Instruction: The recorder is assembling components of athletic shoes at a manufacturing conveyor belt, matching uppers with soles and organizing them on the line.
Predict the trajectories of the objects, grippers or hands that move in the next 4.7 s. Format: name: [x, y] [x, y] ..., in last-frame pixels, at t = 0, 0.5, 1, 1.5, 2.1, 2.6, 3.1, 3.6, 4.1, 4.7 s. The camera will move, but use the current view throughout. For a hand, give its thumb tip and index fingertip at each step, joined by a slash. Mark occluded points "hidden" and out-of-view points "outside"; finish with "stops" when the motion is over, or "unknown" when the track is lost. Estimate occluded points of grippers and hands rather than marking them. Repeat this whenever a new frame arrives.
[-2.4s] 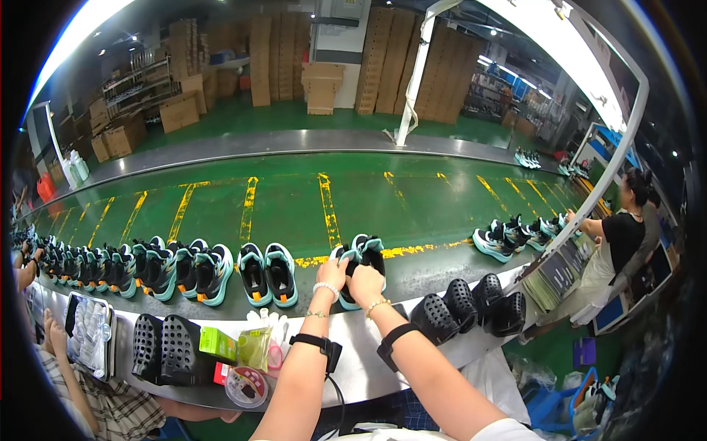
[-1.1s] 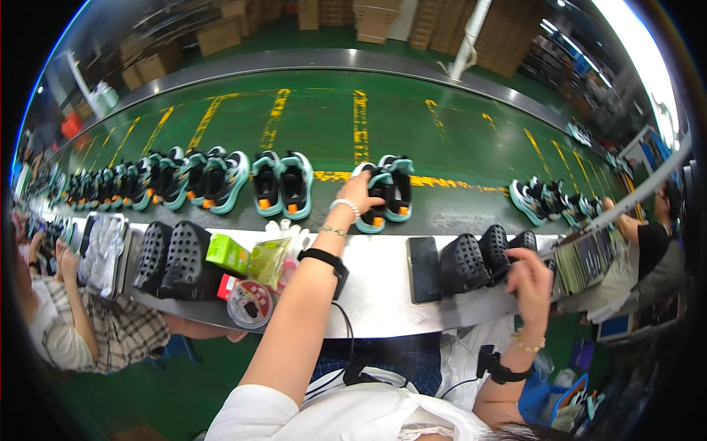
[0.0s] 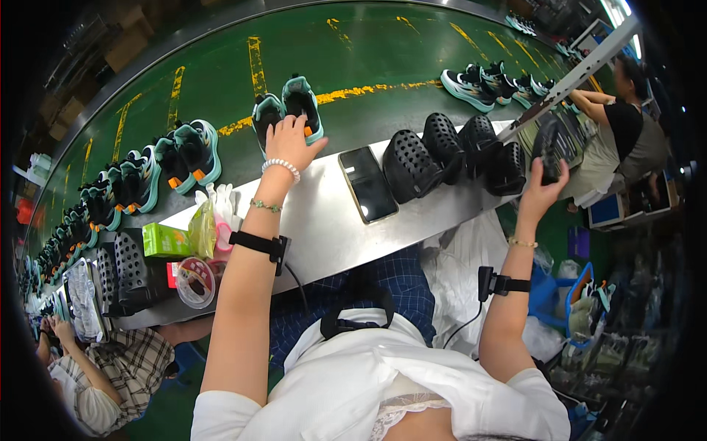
black and teal sneaker: [302, 108] [306, 114] [302, 111] [301, 115] [309, 116] [310, 113] [313, 114] [311, 115] [322, 109] [322, 109]
black perforated shoe insert: [547, 149] [324, 99] [303, 100] hidden hidden hidden hidden hidden hidden hidden
left hand: [313, 135]/[303, 114] [325, 138]/[315, 127] [326, 139]/[314, 133] [318, 145]/[308, 141] [319, 142]/[311, 137] [315, 118]/[293, 86] [318, 122]/[291, 101] [305, 118]/[284, 103] outside outside
right hand: [537, 159]/[558, 158] [337, 102]/[355, 88] [302, 114]/[321, 108] [306, 121]/[309, 123] [302, 120]/[309, 114] [314, 144]/[318, 127] [312, 152]/[318, 131] [325, 168]/[319, 142] [592, 360]/[567, 374] [609, 393]/[590, 406]

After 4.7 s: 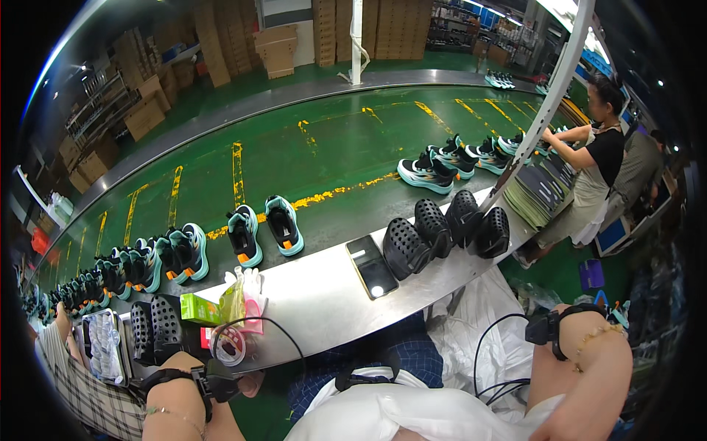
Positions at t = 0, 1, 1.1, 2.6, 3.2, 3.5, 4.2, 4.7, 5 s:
left hand: outside outside outside [316, 397]/[321, 374] [319, 373]/[317, 358] [319, 358]/[316, 348] [317, 328]/[313, 326] [313, 315]/[312, 317] [318, 361]/[317, 366]
right hand: outside outside outside [456, 384]/[449, 386] [460, 370]/[452, 372] [463, 362]/[455, 363] [466, 337]/[458, 339] [466, 327]/[459, 329] [471, 369]/[465, 370]

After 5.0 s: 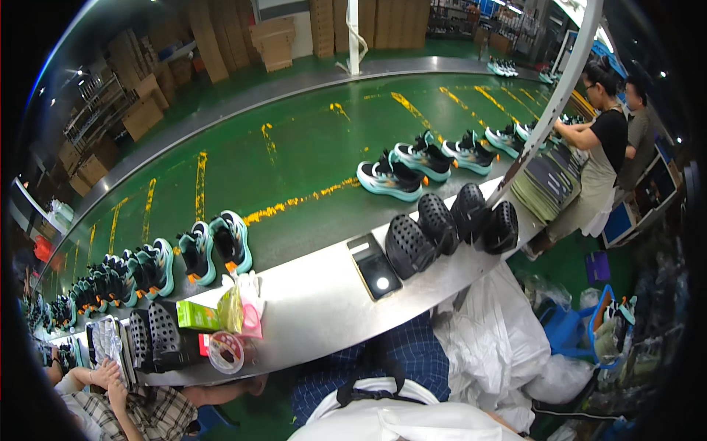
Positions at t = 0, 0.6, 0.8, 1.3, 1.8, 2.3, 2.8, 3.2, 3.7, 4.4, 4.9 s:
black and teal sneaker: [389, 179] [389, 179] [389, 179] [389, 179] [389, 179] [389, 179] [368, 184] [352, 193] [344, 198] [327, 195] [344, 203]
black perforated shoe insert: hidden hidden hidden hidden hidden [500, 227] [508, 220] [387, 192] [346, 186] hidden hidden
left hand: [286, 379]/[287, 384] [292, 407]/[298, 415] [300, 398]/[301, 411] [327, 397]/[317, 394] [324, 379]/[324, 387] [389, 217]/[384, 200] [378, 209]/[366, 197] [343, 185]/[330, 175] [338, 179]/[333, 180] [339, 187]/[331, 178] [344, 202]/[330, 178]
right hand: [444, 397]/[439, 396] [439, 383]/[431, 390] [425, 383]/[423, 389] [409, 373]/[410, 372] [397, 363]/[395, 362] [495, 204]/[505, 213] [480, 203]/[497, 211] [388, 192]/[409, 189] [343, 192]/[357, 190] [341, 203]/[348, 191] [517, 226]/[531, 220]

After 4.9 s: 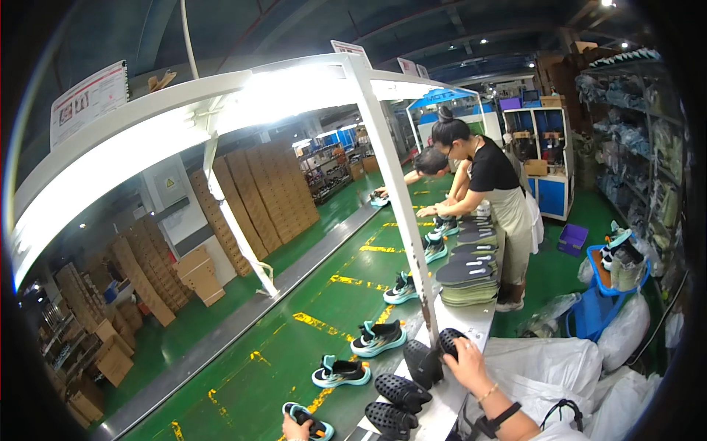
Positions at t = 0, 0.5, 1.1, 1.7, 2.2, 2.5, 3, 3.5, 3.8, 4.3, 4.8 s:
black and teal sneaker: [308, 422] [294, 422] [294, 422] [294, 422] [294, 422] [294, 422] [283, 419] [282, 425] [279, 429] [277, 431] outside
black and teal sneaker: [340, 374] [335, 374] [330, 389] [318, 412] [315, 411] [318, 409] [315, 417] [315, 421] [311, 421] [313, 423] outside
black and teal sneaker: [378, 338] [378, 338] [378, 338] [378, 338] [378, 338] [378, 338] [378, 338] [378, 338] [378, 338] [378, 338] [353, 350]
black and teal sneaker: [403, 290] [403, 290] [403, 290] [403, 290] [403, 290] [403, 290] [403, 290] [403, 290] [403, 290] [403, 290] [366, 322]
black perforated shoe insert: [453, 345] [449, 345] [441, 339] [304, 415] hidden hidden hidden hidden hidden hidden hidden
left hand: [308, 421]/[286, 408] [345, 389]/[333, 376] [348, 396]/[336, 392] [332, 430]/[324, 424] [332, 431]/[322, 427] [336, 431]/[326, 426] [308, 421]/[290, 410] [322, 427]/[292, 412] [316, 428]/[286, 414] [318, 429]/[288, 414] outside/[280, 436]
right hand: [445, 356]/[455, 339] [447, 361]/[461, 340] [446, 354]/[457, 335] [304, 416]/[313, 404] [312, 420]/[318, 415] [316, 414]/[320, 412] [317, 427]/[322, 424] outside/[324, 436] outside/[315, 436] [378, 328]/[374, 329] [372, 334]/[374, 332]

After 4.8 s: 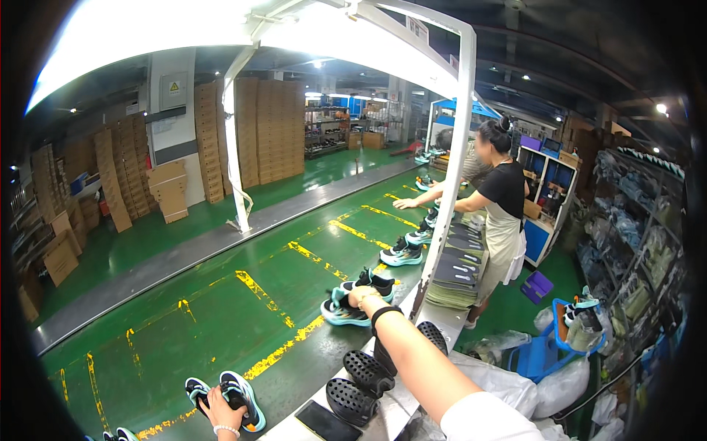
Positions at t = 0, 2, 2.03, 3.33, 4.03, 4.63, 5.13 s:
black and teal sneaker: [201, 396] [223, 390] stops
black and teal sneaker: [242, 400] [253, 385] stops
black and teal sneaker: [346, 311] [304, 375] [303, 374] [283, 379] [298, 377] [302, 376] [294, 386]
black and teal sneaker: [370, 286] [321, 352] [321, 352] [321, 352] [321, 352] [321, 352] [307, 350]
black perforated shoe insert: hidden hidden hidden hidden [484, 331] [485, 322] [461, 303]
left hand: [259, 401]/[232, 378] [304, 379]/[292, 369] [301, 376]/[284, 364] [287, 359]/[284, 356] [306, 369]/[282, 353] [298, 374]/[278, 359] [340, 370]/[326, 363]
right hand: [371, 301]/[374, 299] [436, 337]/[456, 336] [437, 337]/[457, 336] [292, 364]/[300, 366] [490, 323]/[493, 315] [480, 333]/[496, 317] [468, 319]/[469, 304]

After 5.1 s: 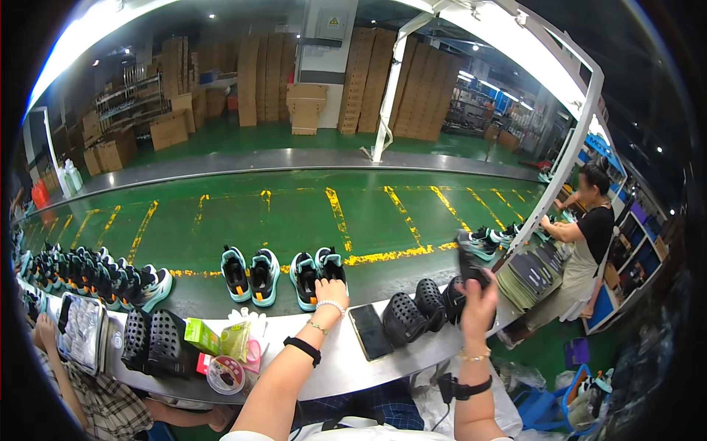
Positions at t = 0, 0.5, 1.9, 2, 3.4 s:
black and teal sneaker: [305, 280] [305, 280] [319, 271] [318, 273] [297, 284]
black and teal sneaker: [330, 270] [349, 274] [351, 273] [351, 275] [330, 281]
black perforated shoe insert: [472, 266] [349, 270] hidden hidden hidden
lidded plastic drink cup: [225, 375] [225, 375] [225, 375] [225, 375] [250, 373]
left hand: [349, 297]/[340, 287] [348, 297]/[346, 290] [349, 286]/[340, 259] [347, 285]/[338, 258] [273, 384]/[233, 378]
right hand: [471, 281]/[478, 273] [344, 271]/[357, 272] [346, 308]/[346, 291] [342, 309]/[344, 291] [353, 358]/[349, 359]

